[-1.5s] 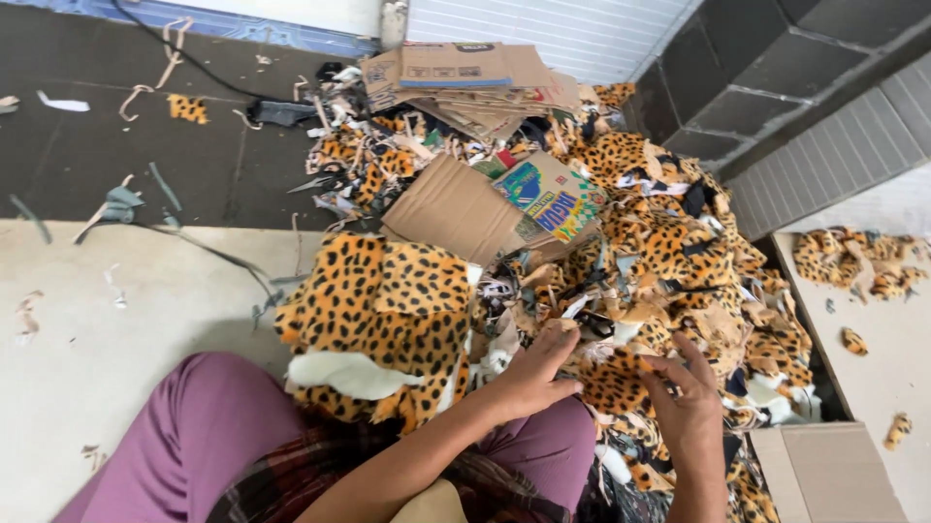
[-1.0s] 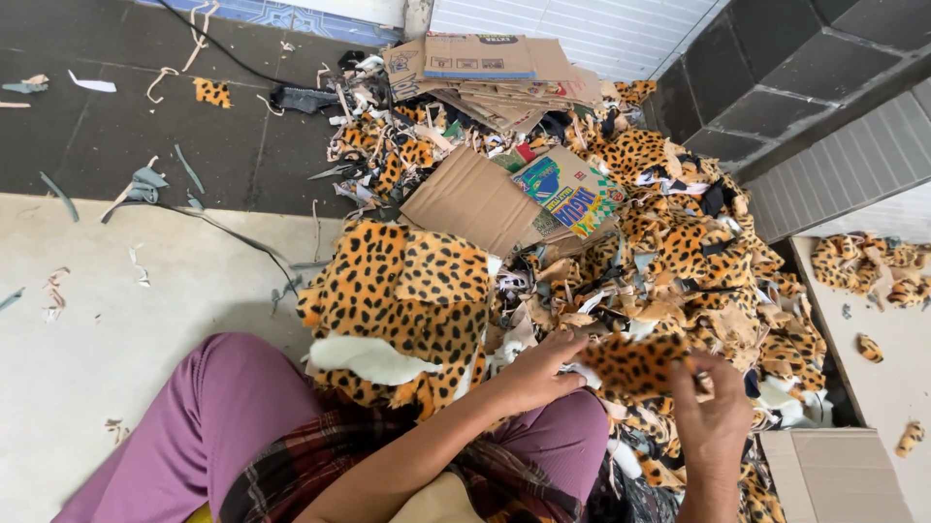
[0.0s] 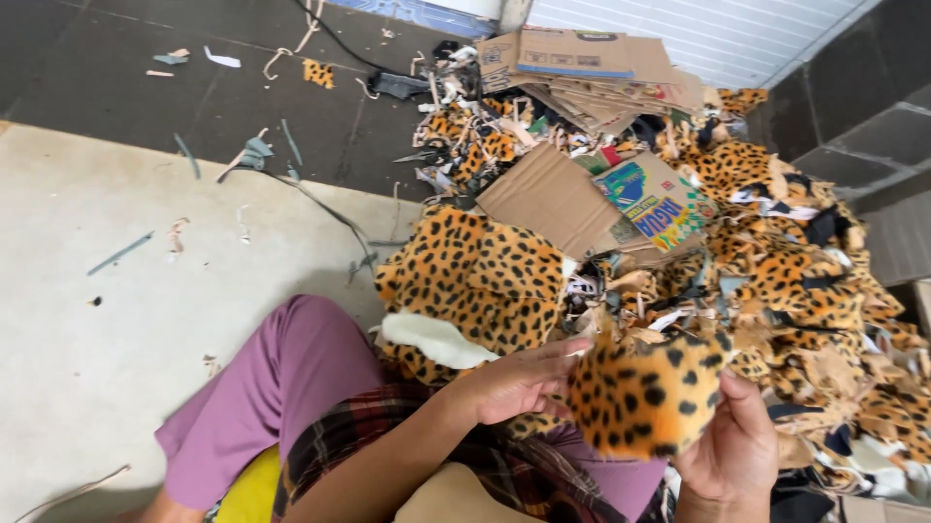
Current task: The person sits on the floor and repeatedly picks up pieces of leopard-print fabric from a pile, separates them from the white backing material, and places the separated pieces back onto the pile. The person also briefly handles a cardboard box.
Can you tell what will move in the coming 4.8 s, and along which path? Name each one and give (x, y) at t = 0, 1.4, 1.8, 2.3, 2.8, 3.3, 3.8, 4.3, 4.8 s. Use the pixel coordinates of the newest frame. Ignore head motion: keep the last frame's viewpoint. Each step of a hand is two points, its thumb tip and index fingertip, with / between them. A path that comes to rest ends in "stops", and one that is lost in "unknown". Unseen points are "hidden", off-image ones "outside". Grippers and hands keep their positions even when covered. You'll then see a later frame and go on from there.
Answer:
leopard-print fabric piece: (646, 395) (487, 259) (463, 294) (437, 302) (429, 270) stops
left hand: (568, 361)/(589, 346) (424, 250)/(429, 215) (443, 241)/(481, 230) (442, 259)/(469, 238) (400, 271)/(380, 237) (448, 285)/(438, 249) (474, 314)/(470, 279) (540, 337)/(541, 290) (630, 439)/(647, 398)
right hand: (730, 380)/(709, 368) (527, 283)/(513, 273) (454, 404)/(448, 337) (401, 390)/(406, 348) (426, 288)/(411, 267) (470, 282)/(477, 255) (474, 285)/(479, 260) (537, 306)/(548, 265) (679, 412)/(678, 383)

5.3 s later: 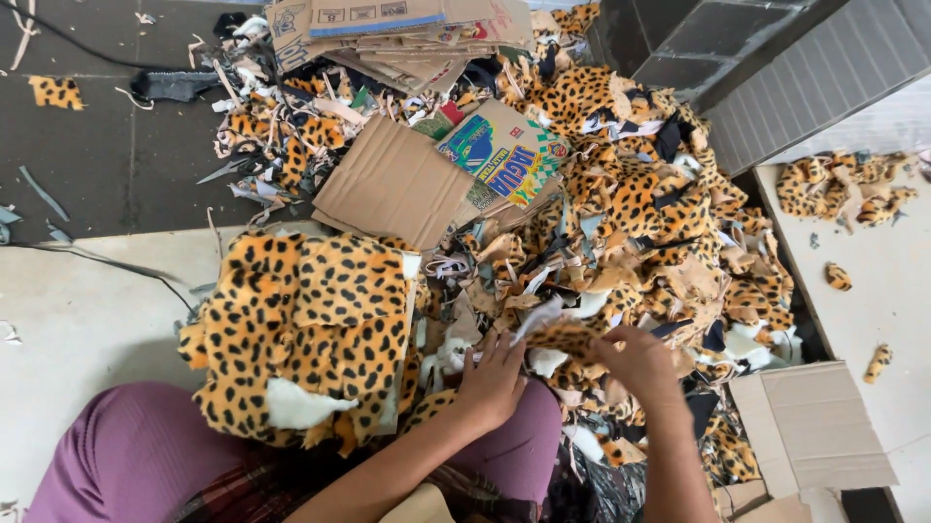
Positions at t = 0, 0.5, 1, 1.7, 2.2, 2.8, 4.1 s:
narrow leopard-print fabric strip: (567, 338) (508, 395) (461, 410) (358, 320) (380, 309) stops
left hand: (521, 378)/(520, 343) (504, 394)/(495, 374) (454, 438)/(470, 414) (351, 405)/(341, 344) (371, 357)/(344, 309) (368, 351)/(342, 309) (537, 409)/(518, 369)
right hand: (594, 350)/(600, 352) (522, 389)/(514, 381) (479, 355)/(482, 319) (380, 270)/(379, 225) (356, 311)/(368, 262) (341, 311)/(358, 264) (600, 297)/(598, 309)

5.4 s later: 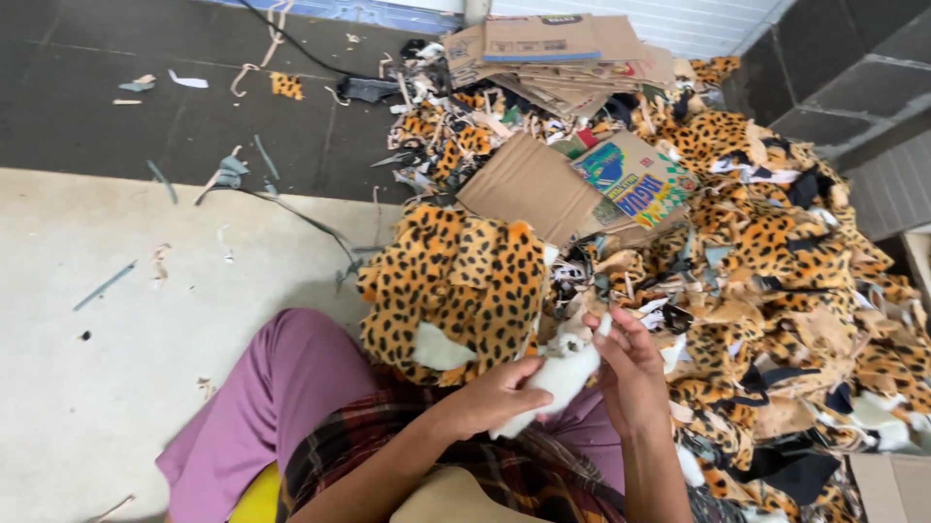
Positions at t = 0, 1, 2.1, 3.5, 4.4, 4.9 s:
white fabric scrap: (559, 378) (462, 287) (489, 295) stops
wide leopard-print fabric piece: hidden hidden hidden (681, 372) (544, 354) (470, 299)
left hand: (545, 399)/(554, 377) (488, 348)/(463, 303) (602, 384)/(575, 333) (660, 393)/(668, 342) (505, 391)/(518, 383) (435, 358)/(419, 311)
right hand: (602, 341)/(612, 311) (463, 296)/(478, 256) (576, 334)/(582, 306) (713, 377)/(700, 366) (577, 317)/(579, 306) (488, 238)/(493, 224)

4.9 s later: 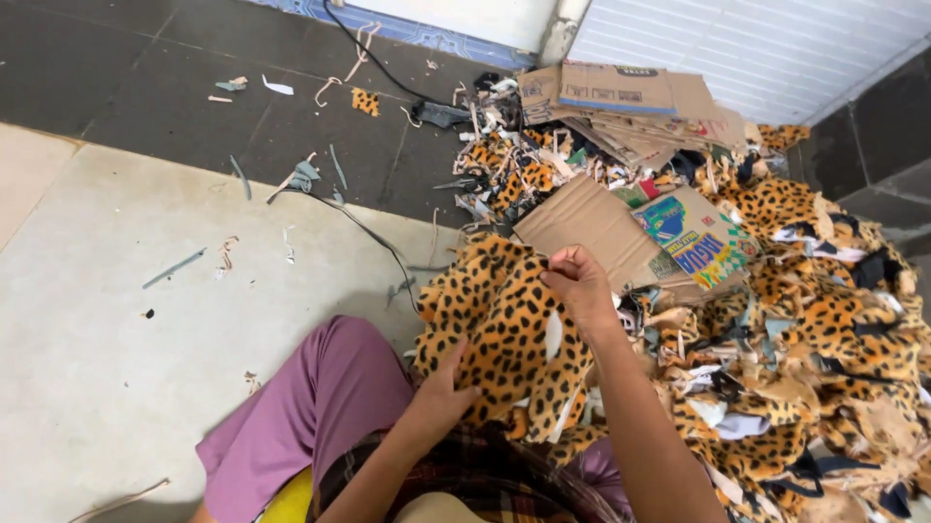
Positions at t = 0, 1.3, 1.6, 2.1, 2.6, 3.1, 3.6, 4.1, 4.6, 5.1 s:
printed JAGUA cardboard piece: (691, 241) (691, 241) (691, 241) (691, 241) (691, 241) (691, 241) (691, 241) (691, 241) (711, 254) (593, 267)
left hand: (477, 392)/(465, 339) (499, 376)/(484, 332) (509, 384)/(496, 342) (504, 373)/(494, 334) (506, 318)/(490, 287) (498, 329)/(498, 298) (602, 300)/(593, 270) (677, 288)/(705, 259) (677, 283)/(713, 249) (540, 314)/(561, 255)
right hand: (544, 277)/(553, 265) (494, 323)/(505, 288) (503, 331)/(511, 295) (512, 326)/(515, 295) (518, 314)/(524, 285) (520, 316)/(524, 287) (605, 299)/(613, 270) (706, 297)/(713, 269) (729, 293)/(729, 269) (630, 361)/(610, 331)

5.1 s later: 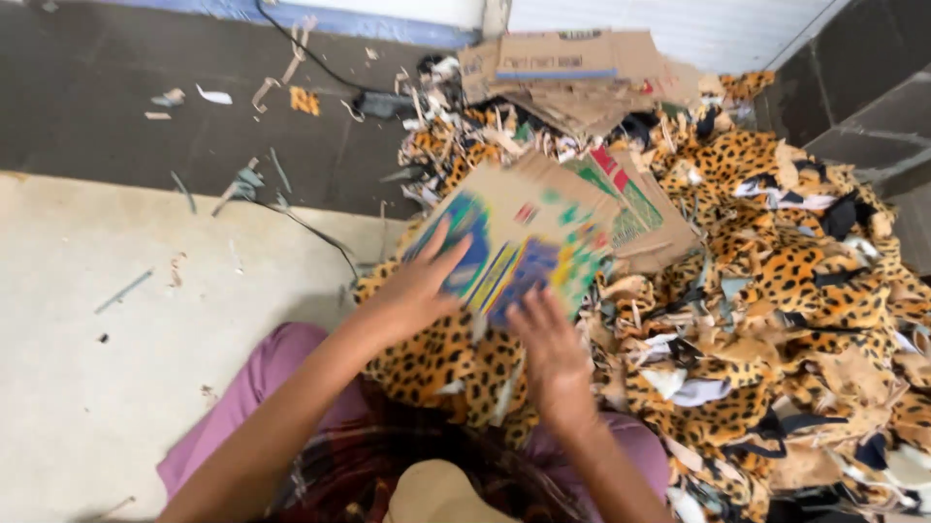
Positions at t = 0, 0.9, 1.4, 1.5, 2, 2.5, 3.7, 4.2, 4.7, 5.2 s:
printed JAGUA cardboard piece: (509, 247) (451, 309) (448, 317) (460, 296) stops
dark fabric tie strip: hidden hidden hidden hidden (480, 224) (471, 217) (444, 255) (413, 297) (435, 285) (440, 289)
left hand: (453, 301)/(470, 238) (444, 324)/(429, 284) (446, 341)/(424, 296) (444, 343)/(424, 300) (448, 351)/(435, 298) (448, 361)/(436, 310) (461, 289)/(451, 259) (450, 317)/(461, 270) (460, 315)/(465, 291) (465, 314)/(464, 283)
right hand: (535, 340)/(508, 311) (439, 311)/(444, 275) (582, 260)/(587, 254) (575, 262)/(586, 285) (604, 255)/(605, 260) (484, 242)/(489, 247) (455, 284)/(451, 275) (429, 331)/(418, 319) (415, 487)/(415, 490) (415, 432)/(428, 419)

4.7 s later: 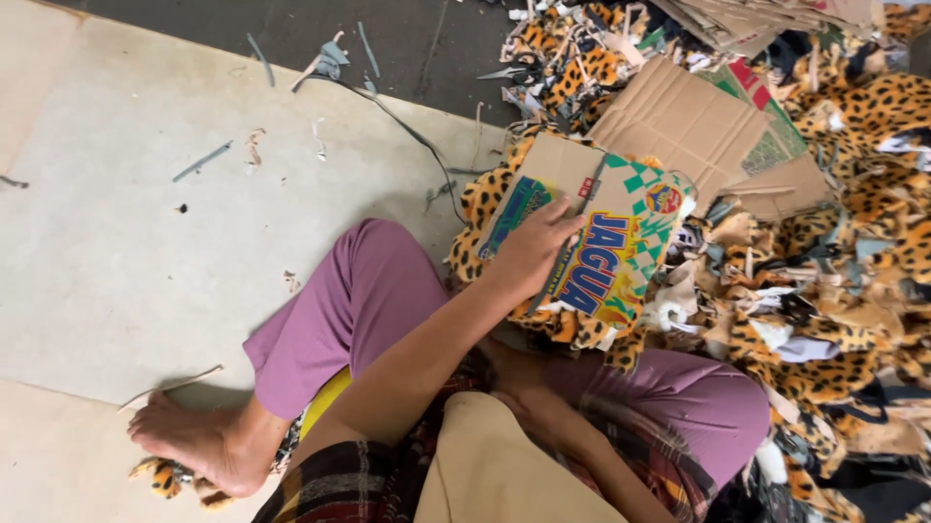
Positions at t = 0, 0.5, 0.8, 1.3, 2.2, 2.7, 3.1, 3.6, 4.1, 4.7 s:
dark fabric tie strip: (580, 208) (586, 213) (583, 200) (602, 191) (592, 187) (596, 185) (595, 213) (604, 191) (599, 177) (603, 171)
left hand: (573, 242)/(581, 218) (577, 242)/(584, 208) (554, 244)/(581, 211) (601, 225)/(602, 189) (585, 214)/(596, 187) (589, 219)/(599, 187) (587, 211)/(599, 199) (591, 212)/(588, 242) (582, 202)/(580, 235) (590, 210)/(578, 221)
right hand: (500, 401)/(494, 403) (487, 348)/(498, 338) (518, 353)/(524, 322) (557, 353)/(546, 338) (589, 337)/(589, 333) (475, 356)/(476, 348) (621, 211)/(608, 235) (621, 147)/(633, 152) (633, 90)/(603, 107) (586, 113)/(596, 129)

